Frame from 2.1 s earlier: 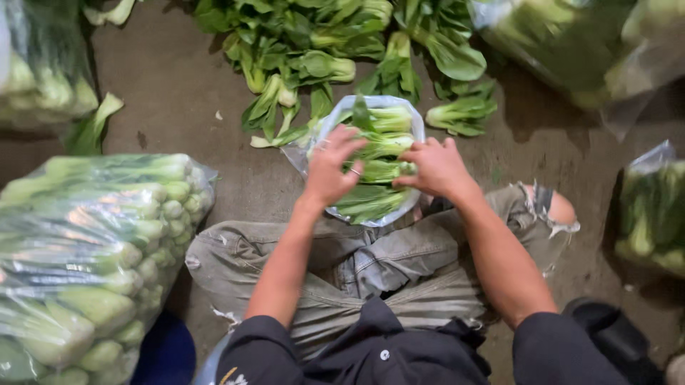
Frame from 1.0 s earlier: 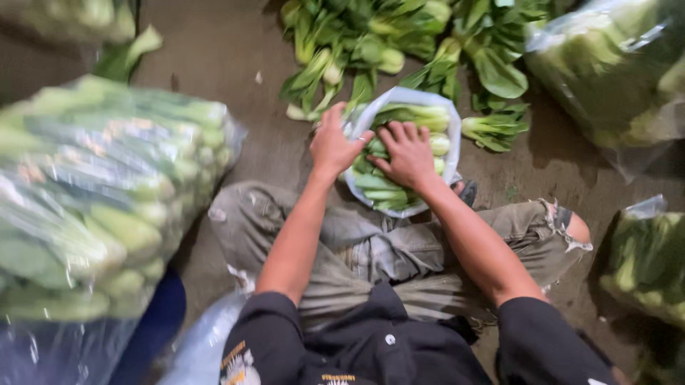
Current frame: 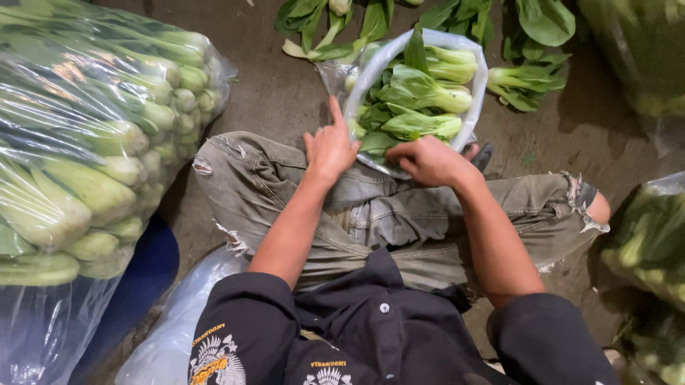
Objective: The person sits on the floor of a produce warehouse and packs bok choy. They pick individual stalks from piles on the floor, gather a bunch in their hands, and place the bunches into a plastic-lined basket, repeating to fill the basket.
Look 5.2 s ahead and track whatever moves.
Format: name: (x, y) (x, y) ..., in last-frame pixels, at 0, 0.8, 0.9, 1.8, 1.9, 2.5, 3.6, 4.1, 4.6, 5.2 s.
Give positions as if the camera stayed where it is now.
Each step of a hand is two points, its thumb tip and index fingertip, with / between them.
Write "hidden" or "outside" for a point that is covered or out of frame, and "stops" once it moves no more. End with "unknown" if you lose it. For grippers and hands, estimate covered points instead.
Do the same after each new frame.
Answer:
bunch of five bok choy: hidden outside outside outside outside (301, 71) (228, 52) (229, 54) (284, 56) (261, 34)
left hand: (356, 143)/(325, 93) (355, 81)/(345, 51) (331, 58)/(330, 44) (352, 68)/(351, 62) (345, 60)/(345, 54) (297, 55)/(282, 22) (230, 30)/(222, 26) (241, 31)/(240, 24) (318, 80)/(297, 28) (281, 37)/(268, 19)
right hand: (401, 162)/(389, 156) (404, 129)/(394, 123) (417, 91)/(408, 79) outside outside (348, 96)/(336, 76) (294, 132)/(293, 103) (308, 50)/(312, 19) (311, 71)/(311, 17) (319, 32)/outside

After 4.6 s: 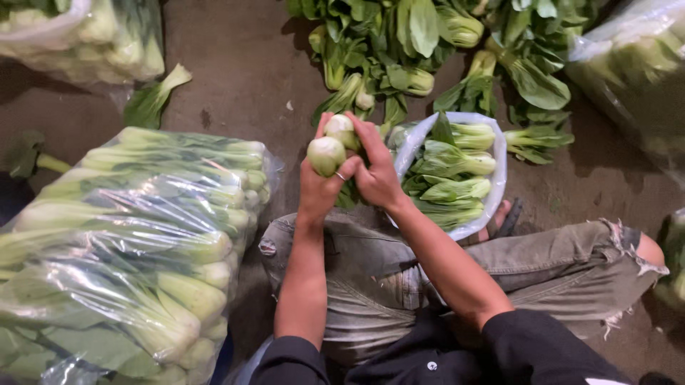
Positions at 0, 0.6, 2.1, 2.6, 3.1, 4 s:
bunch of five bok choy: (335, 153) (310, 136) (371, 189) (385, 167) (384, 171) (309, 137)
left hand: (357, 164)/(332, 123) (320, 133)/(307, 120) (380, 205)/(384, 151) (397, 177)/(378, 134) (401, 176)/(367, 140) (322, 137)/(309, 115)
right hand: (351, 158)/(349, 116) (353, 125)/(359, 81) (398, 166)/(396, 132) (400, 156)/(419, 124) (404, 172)/(407, 131) (371, 103)/(402, 92)

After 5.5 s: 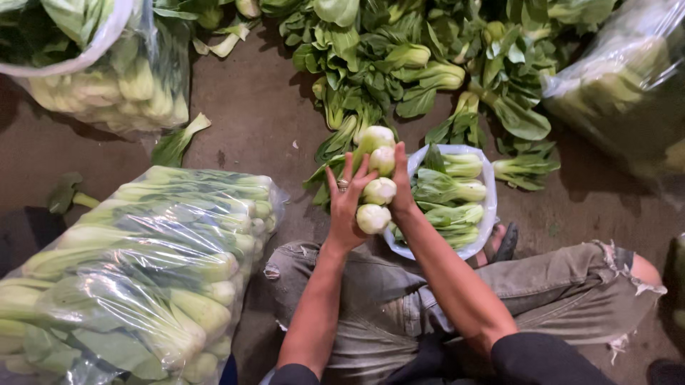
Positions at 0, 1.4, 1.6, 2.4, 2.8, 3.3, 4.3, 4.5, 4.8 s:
bunch of five bok choy: (374, 180) (309, 195) (324, 207) (348, 194) (396, 309) (464, 292) (446, 184) (426, 202) (412, 210)
left hand: (393, 207)/(371, 168) (309, 202)/(309, 178) (328, 215)/(322, 189) (351, 226)/(342, 201) (429, 347)/(394, 292) (502, 350)/(443, 267) (388, 196)/(378, 194) (380, 194)/(374, 192) (378, 199)/(370, 196)
right hand: (403, 147)/(367, 145) (422, 60)/(412, 66) (414, 36)/(406, 50) (382, 179)/(382, 145) (430, 308)/(416, 240) (475, 364)/(492, 259) (436, 225)/(494, 164) (422, 239)/(466, 184) (418, 249)/(429, 183)

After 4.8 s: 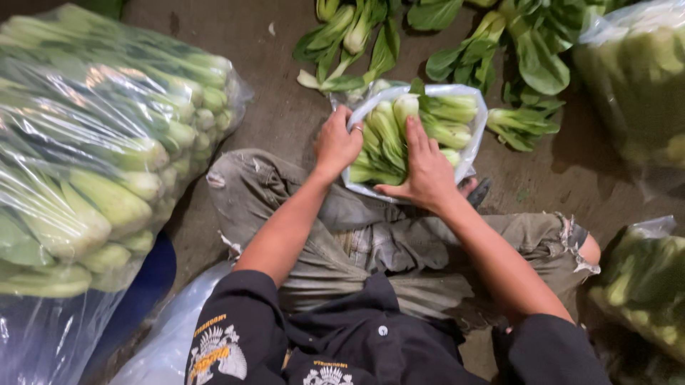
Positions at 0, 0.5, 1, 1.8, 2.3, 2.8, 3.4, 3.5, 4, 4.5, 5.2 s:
open white-rimmed plastic bag of bok choy: (413, 143) (413, 145) (414, 132) (413, 126) (416, 124) (424, 105) (414, 108) (419, 113) (411, 120) (401, 119) (406, 126)
bunch of five bok choy: (390, 142) (389, 151) (401, 138) (404, 139) (413, 124) (438, 96) (435, 89) (436, 93) (414, 116) (394, 114) (399, 117)
left hand: (358, 122)/(350, 117) (385, 97)/(384, 99) (381, 86)/(381, 81) (370, 84)/(366, 76) (369, 160)/(351, 152) (421, 160)/(423, 172) (416, 168)/(417, 173) (411, 170)/(408, 173) (406, 111)/(401, 80) (421, 112)/(417, 74) (424, 116)/(425, 78)
right hand: (385, 185)/(417, 116) (379, 142)/(426, 99) (392, 134)/(406, 81) (392, 110)/(396, 73) (381, 151)/(383, 123) (414, 109)/(417, 81) (411, 156)/(404, 102) (401, 158)/(407, 94) (450, 111)/(445, 99) (451, 116)/(453, 126) (451, 144)/(458, 136)

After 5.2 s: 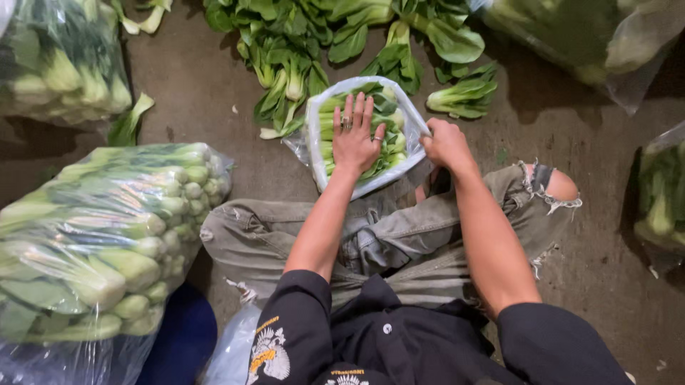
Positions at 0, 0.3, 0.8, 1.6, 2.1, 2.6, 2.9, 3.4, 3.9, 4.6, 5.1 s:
open white-rimmed plastic bag of bok choy: (367, 139) (362, 136) (360, 137) (352, 134) (363, 137) (370, 137) (378, 129) (356, 138) stops
left hand: (383, 125)/(369, 95) (382, 127)/(375, 99) (397, 164)/(395, 158) (365, 172)/(390, 162) (384, 182)/(405, 168) (384, 136)/(382, 126) (389, 131)/(388, 119) (258, 86)/(264, 70) (290, 159)/(304, 112) (257, 148)/(286, 130) (265, 124)/(275, 112)
right hand: (421, 138)/(426, 129) (421, 115)/(428, 116) (415, 154)/(432, 120) (403, 152)/(421, 120) (428, 129)/(432, 115) (420, 120)/(428, 110) (434, 101)/(439, 100) (436, 91)/(440, 80) (327, 137)/(327, 124) (293, 167)/(296, 160) (397, 50)/(427, 43)

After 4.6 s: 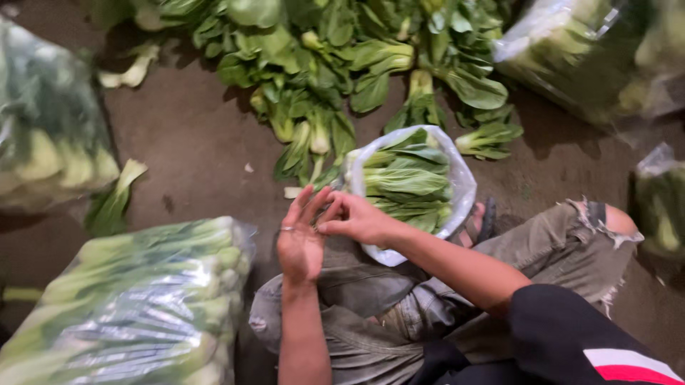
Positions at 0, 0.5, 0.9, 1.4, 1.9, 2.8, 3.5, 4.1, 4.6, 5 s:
bunch of three bok choy: (418, 103) (409, 104) (327, 151) (286, 170) (309, 192) (372, 208) (341, 197) (298, 215) (348, 201) (348, 204)
left hand: (290, 213)/(314, 187) (292, 184)/(297, 168) (314, 149)/(289, 125) (288, 173)/(264, 151) (327, 220)/(271, 155) (370, 262)/(347, 174) (368, 225)/(331, 167) (265, 217)/(280, 176) (324, 222)/(306, 166) (351, 253)/(316, 161)
right hand: (323, 226)/(322, 216) (402, 92)/(429, 84) (351, 127)/(346, 106) (430, 90)/(445, 65) (355, 207)/(366, 169) (358, 240)/(386, 178) (351, 233)/(372, 165) (410, 70)/(415, 60) (436, 44)/(455, 18) (359, 175)/(358, 124)

